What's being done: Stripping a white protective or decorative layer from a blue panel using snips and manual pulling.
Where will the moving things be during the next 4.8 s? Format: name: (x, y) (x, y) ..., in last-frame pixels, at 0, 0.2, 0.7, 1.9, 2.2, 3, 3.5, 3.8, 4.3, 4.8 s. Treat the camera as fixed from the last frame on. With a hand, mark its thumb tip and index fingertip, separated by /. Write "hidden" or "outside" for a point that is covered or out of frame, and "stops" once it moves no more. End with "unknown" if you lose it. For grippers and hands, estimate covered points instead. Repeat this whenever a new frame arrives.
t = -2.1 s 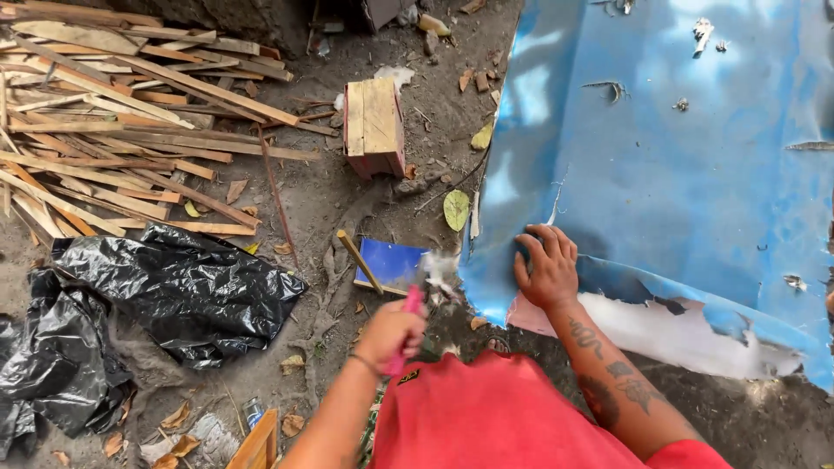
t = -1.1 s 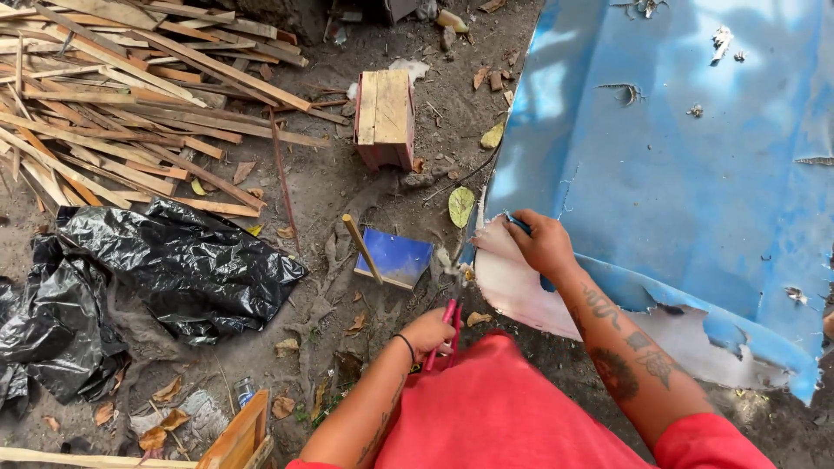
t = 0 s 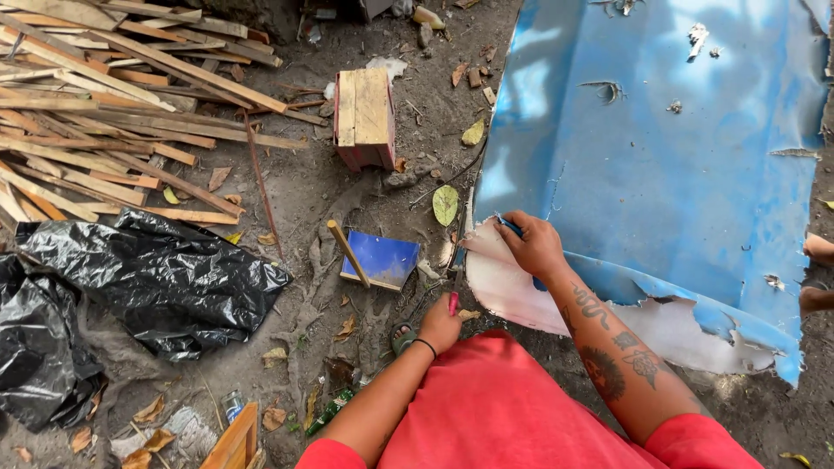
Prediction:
pink-handled snips: (453, 301) (452, 300) (444, 312) (451, 303) (450, 305) (457, 311) (447, 315) (450, 316) (447, 294) (438, 293)
left hand: (455, 316)/(458, 309) (461, 327)/(465, 308) (446, 331)/(448, 309) (449, 327)/(453, 298) (458, 317)/(460, 311) (461, 331)/(459, 305) (453, 325)/(456, 307) (455, 331)/(459, 313) (448, 314)/(450, 296) (442, 308)/(453, 294)
right hand: (500, 227)/(501, 222) (499, 226)/(500, 221) (503, 224)/(502, 221) (525, 206)/(521, 210) (521, 206)/(520, 213) (521, 209)/(522, 216) (522, 209)/(523, 217) (521, 209)/(522, 217) stops

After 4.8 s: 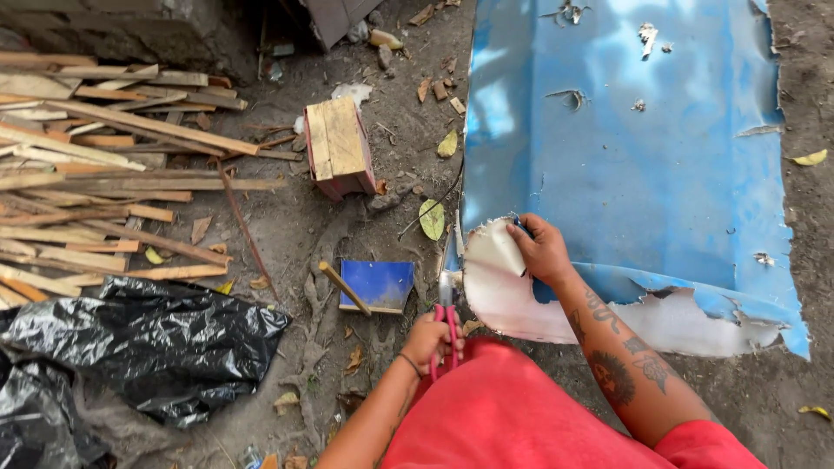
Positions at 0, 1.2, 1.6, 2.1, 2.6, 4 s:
pink-handled snips: (444, 323) (451, 301) (450, 298) (449, 293) (338, 277) (361, 339)
left hand: (451, 338)/(459, 321) (451, 319)/(454, 289) (454, 307)/(453, 307) (451, 301)/(444, 312) (347, 263)/(346, 267) (371, 338)/(373, 326)
right hand: (512, 224)/(512, 229) (518, 219)/(518, 227) (516, 219)/(517, 227) (516, 220)/(517, 227) (529, 212)/(526, 218) (771, 192)/(759, 195)

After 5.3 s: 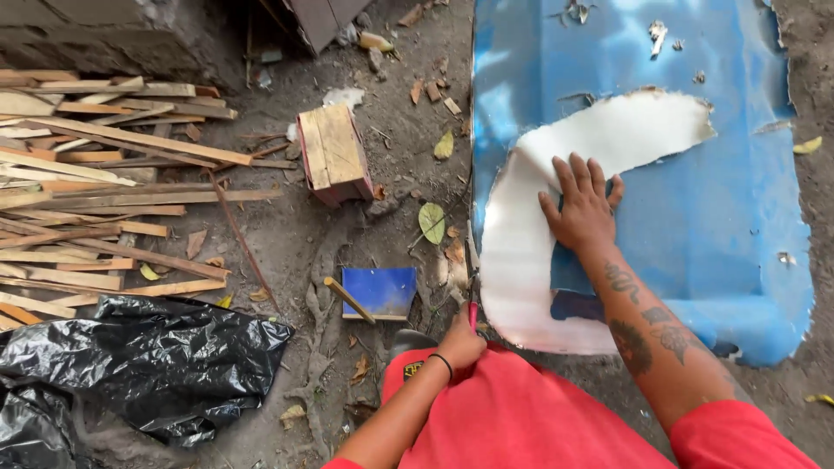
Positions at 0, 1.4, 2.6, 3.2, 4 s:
pink-handled snips: (472, 313) (472, 301) (271, 234) (353, 309) (379, 306)
torn blue cover sheet with white underside: (632, 176) (639, 177) (626, 158) (612, 148) (612, 148)
left hand: (481, 346)/(468, 303) (483, 323)/(478, 315) (284, 243)/(284, 233) (349, 328)/(358, 316) (382, 329)/(381, 317)
right hand: (540, 196)/(556, 161) (542, 199)/(558, 163) (540, 193)/(551, 160) (586, 264)/(604, 241) (582, 257)/(586, 245)

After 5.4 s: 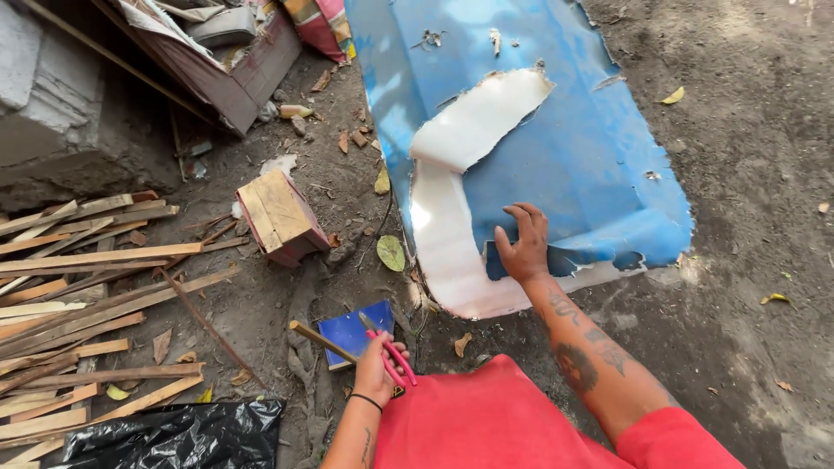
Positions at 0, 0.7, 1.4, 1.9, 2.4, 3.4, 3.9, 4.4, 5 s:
pink-handled snips: (387, 352) (443, 322) hidden hidden (530, 381) (508, 398) (417, 441) (417, 396) (375, 292)
blue dustpan with wooden handle: (354, 335) (354, 335) (354, 335) (356, 331) (350, 322) hidden hidden (224, 308) (224, 308)
left hand: (385, 333)/(392, 340) (443, 325)/(458, 312) (268, 320)/(252, 314) (306, 314)/(296, 310) (282, 336)/(281, 339) unknown
right hand: (499, 227)/(504, 209) (427, 364)/(451, 305) unknown

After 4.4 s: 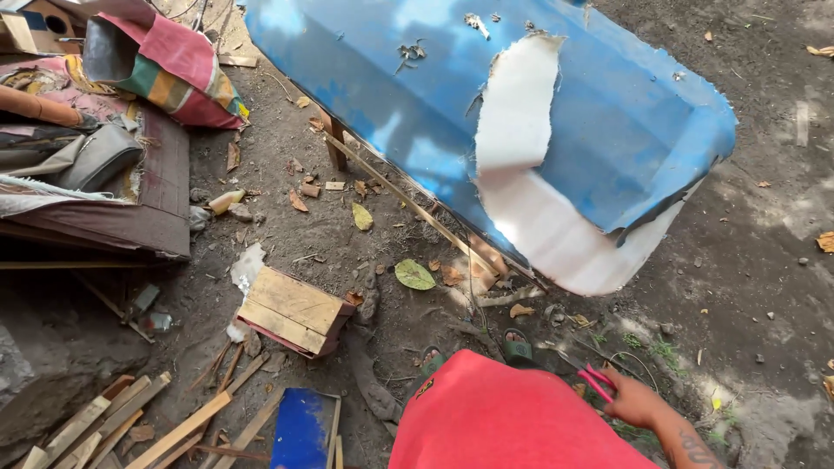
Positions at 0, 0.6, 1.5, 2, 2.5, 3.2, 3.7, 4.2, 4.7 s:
pink-handled snips: (593, 379) (535, 315) (551, 318) (551, 305) (550, 295) (524, 294) (535, 305) (470, 274) (532, 311)
torn blue cover sheet with white underside: (515, 104) (515, 104) (533, 123) (536, 123) (534, 120) (531, 127) (525, 128) (529, 129) (531, 120)
right hand: (606, 412)/(593, 374) (567, 358)/(540, 309) (579, 238)/(565, 234) stops

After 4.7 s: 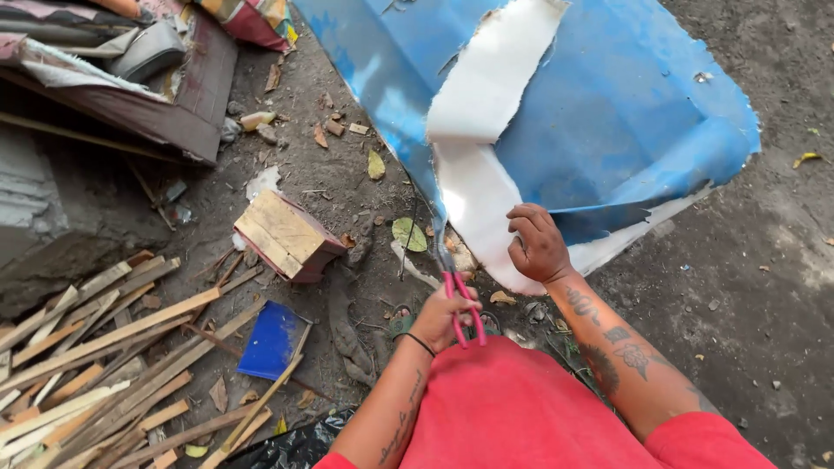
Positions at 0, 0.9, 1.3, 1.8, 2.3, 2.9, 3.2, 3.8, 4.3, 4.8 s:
pink-handled snips: (456, 293) (441, 281) (466, 286) (466, 261) (446, 276) (462, 262) (460, 251) (447, 265) (462, 283) (461, 263)
left hand: (470, 302)/(469, 275) (460, 305)/(454, 289) (479, 312)/(474, 294) (478, 270)/(464, 258) (460, 283)/(458, 267) (480, 283)/(464, 257) (478, 270)/(461, 249) (462, 264)/(454, 253) (472, 287)/(467, 270) (475, 274)/(461, 259)

